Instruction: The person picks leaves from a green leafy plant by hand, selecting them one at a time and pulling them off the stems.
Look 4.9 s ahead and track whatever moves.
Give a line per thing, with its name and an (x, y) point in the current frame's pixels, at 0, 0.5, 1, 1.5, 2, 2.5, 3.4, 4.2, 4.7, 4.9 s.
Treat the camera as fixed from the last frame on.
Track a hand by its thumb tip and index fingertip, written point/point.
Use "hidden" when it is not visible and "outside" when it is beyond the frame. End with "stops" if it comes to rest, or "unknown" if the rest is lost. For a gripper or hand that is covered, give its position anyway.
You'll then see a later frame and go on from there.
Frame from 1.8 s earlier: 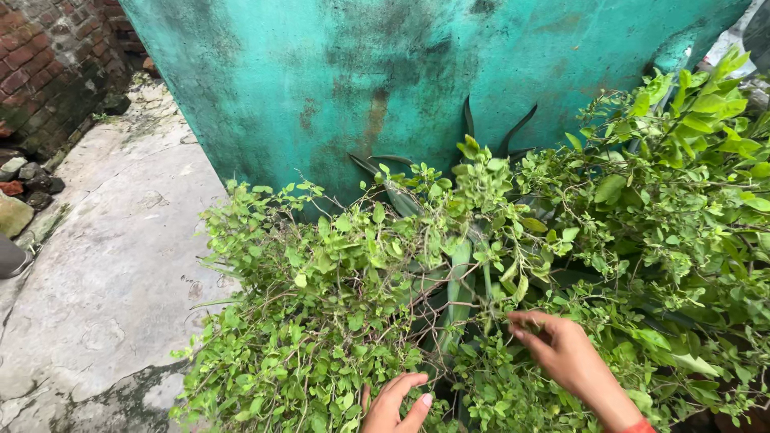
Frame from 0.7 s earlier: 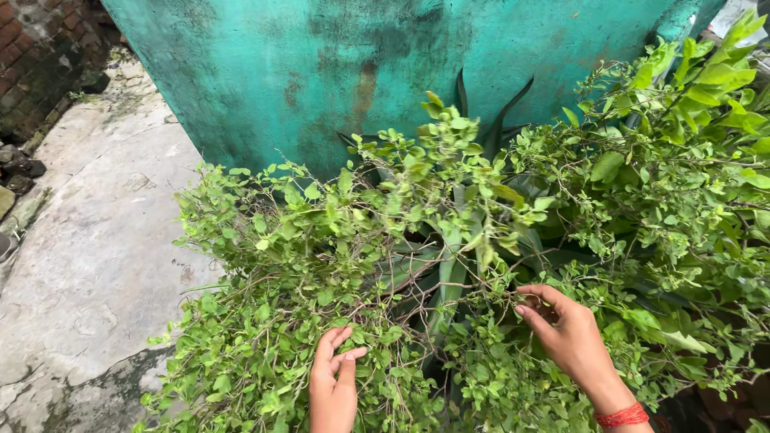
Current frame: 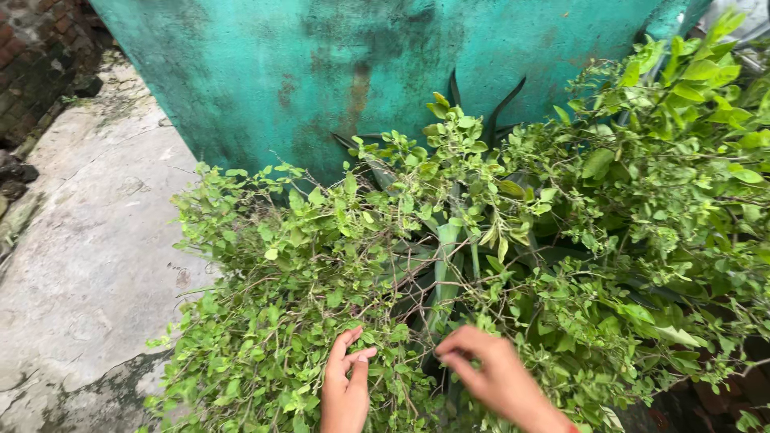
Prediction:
leafy green plant sprig: (359, 336) (354, 339) (341, 393) (349, 412) (347, 403) (348, 405) (346, 399) (376, 346) (381, 348) (373, 352)
left hand: (361, 357)/(356, 329) (374, 363)/(369, 351) (428, 403)/(402, 410) (408, 410)/(397, 414) (409, 400)/(397, 406) (408, 399)/(396, 402) (394, 390)/(383, 389) (420, 362)/(405, 348) (403, 363)/(397, 346) (393, 346)/(365, 329)
right hand: (443, 358)/(441, 349) (394, 383)/(390, 375) (401, 364)/(403, 364) (441, 309)/(440, 314) (543, 318)/(540, 310) (622, 369)/(624, 355) (413, 333)/(408, 326) (407, 341)/(396, 339) (414, 332)/(405, 332) (417, 322)/(410, 320)

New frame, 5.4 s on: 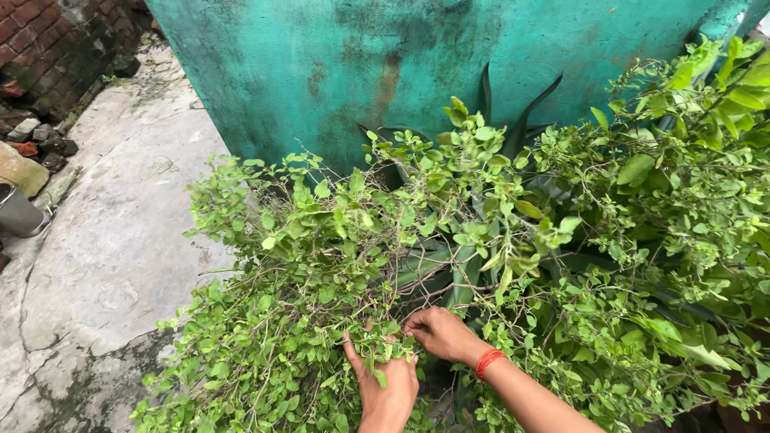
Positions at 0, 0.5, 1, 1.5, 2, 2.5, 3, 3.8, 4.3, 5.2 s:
leafy green plant sprig: (378, 346) (377, 345) (383, 343) (371, 360) (368, 365) (363, 360) (366, 360) (366, 357) (363, 357) (376, 346)
left hand: (410, 360)/(397, 333) (411, 360)/(398, 332) (414, 360)/(402, 342) (405, 371)/(388, 340) (404, 365)/(381, 336) (400, 363)/(385, 343) (405, 364)/(392, 344) (401, 356)/(384, 340) (399, 356)/(385, 341) (415, 341)/(402, 337)
right hand: (413, 334)/(409, 331) (418, 334)/(410, 331) (426, 316)/(422, 316) (402, 319)/(398, 319) (394, 324)/(397, 321) (396, 314)/(397, 315) (414, 300)/(407, 294) (448, 327)/(445, 326) (435, 346)/(430, 348) (422, 358)/(412, 354)

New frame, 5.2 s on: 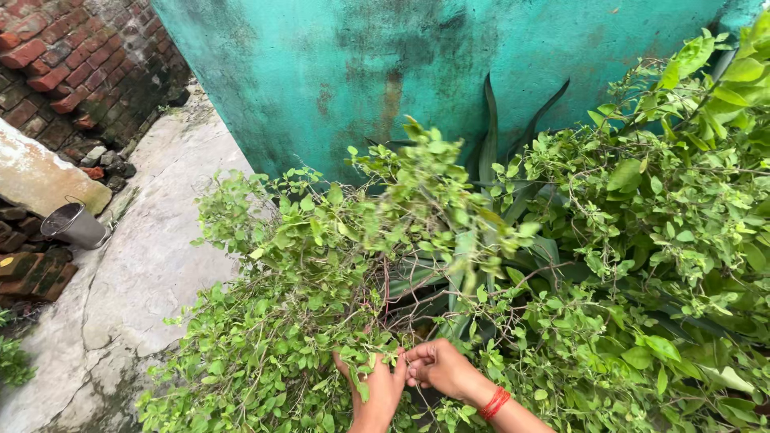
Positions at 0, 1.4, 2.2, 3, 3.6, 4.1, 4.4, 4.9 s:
leafy green plant sprig: (363, 357) (341, 350) (357, 356) (346, 354) (325, 363) (326, 369) (327, 372) (328, 377)
left hand: (402, 354)/(390, 349) (368, 346)/(366, 343) (391, 355)/(390, 356) (374, 341)/(378, 348) (356, 349)/(355, 322) (320, 340)/(318, 314) (357, 356)/(351, 350) (372, 372)/(364, 365)
right hand: (409, 372)/(400, 367) (422, 369)/(413, 362) (396, 364)/(392, 356) (598, 340)/(594, 350) (414, 396)/(402, 385) (395, 385)/(397, 387) (393, 374)/(395, 371) (380, 368)/(382, 354)

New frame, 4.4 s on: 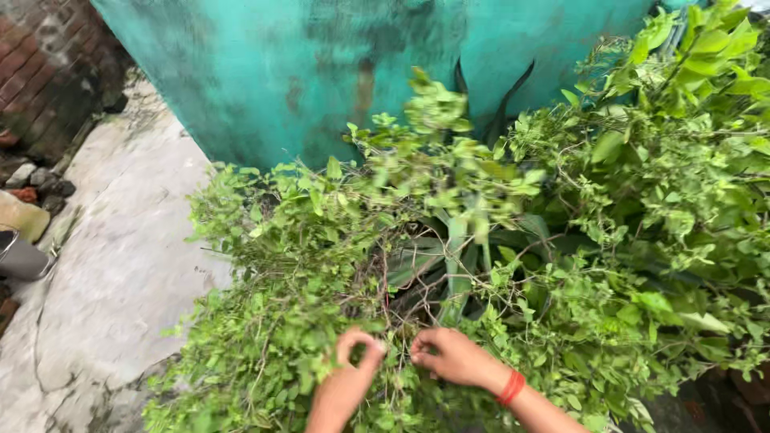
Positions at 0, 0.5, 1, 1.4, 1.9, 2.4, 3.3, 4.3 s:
left hand: (378, 340)/(368, 336) (391, 355)/(381, 350) (388, 355)/(377, 348) (390, 354)/(378, 348) (386, 344)/(378, 343) (389, 334)/(393, 346) (378, 339)/(394, 326) (383, 388)/(380, 373)
right hand: (415, 354)/(416, 351) (402, 349)/(402, 336) (390, 348)/(386, 335) (393, 340)/(393, 334) (431, 331)/(429, 325) (405, 351)/(391, 359) (461, 393)/(422, 364) (391, 375)/(391, 383)

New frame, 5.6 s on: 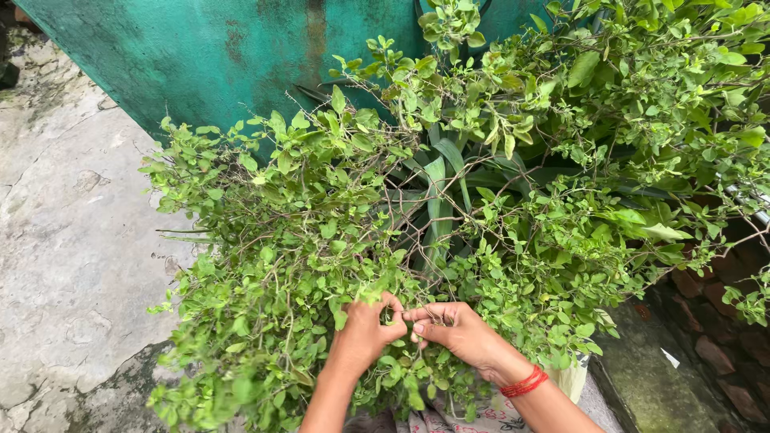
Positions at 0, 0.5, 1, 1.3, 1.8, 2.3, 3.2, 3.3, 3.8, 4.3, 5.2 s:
leafy green plant sprig: (367, 292) (369, 293) (373, 290) (375, 290) (376, 304) (380, 303) (393, 294) (391, 293) (373, 290) (377, 306) hidden
left hand: (399, 320)/(395, 316) (402, 328)/(393, 323) (397, 337)/(388, 330) (396, 340)/(389, 330) (396, 337)/(392, 328) (396, 340)/(388, 326) (416, 310)/(377, 296) (413, 312)/(384, 301) (408, 296)/(395, 302) (408, 306)/(397, 307) (289, 348)/(291, 325)
right hand: (415, 327)/(405, 321) (411, 332)/(402, 325) (408, 337)/(400, 331) (411, 334)/(400, 330) (409, 340)/(405, 303) (408, 340)/(407, 326) (419, 331)/(421, 322) (416, 332)/(417, 323) (455, 274)/(459, 266) (498, 281)/(493, 263) (321, 349)/(314, 339)

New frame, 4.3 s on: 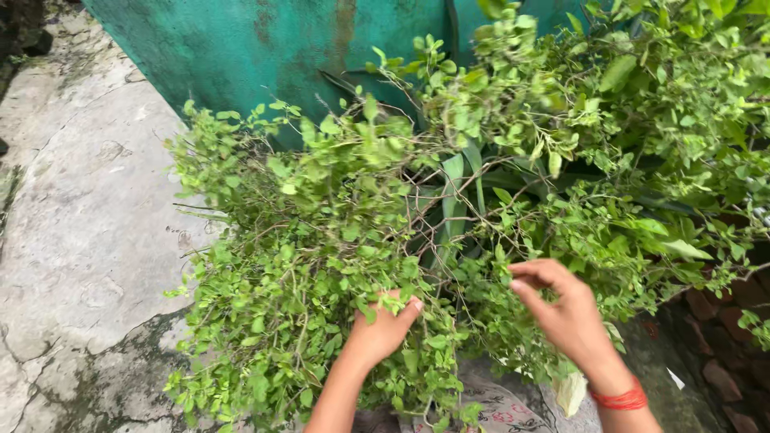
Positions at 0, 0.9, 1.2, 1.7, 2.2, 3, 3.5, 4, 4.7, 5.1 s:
left hand: (418, 305)/(406, 304) (301, 337)/(304, 315) (327, 358)/(325, 338) (333, 385)/(329, 338) (331, 386)/(327, 356) (331, 382)/(328, 357) (339, 384)/(337, 329) (330, 374)/(315, 323) (326, 376)/(298, 303) (307, 376)/(291, 304)
right hand: (514, 289)/(511, 270) (332, 341)/(325, 331) (336, 359)/(332, 347) (373, 368)/(377, 355) (445, 339)/(446, 310) (397, 356)/(389, 324) (374, 396)/(372, 347) (367, 351)/(363, 330) (349, 374)/(342, 328) (388, 381)/(385, 358)

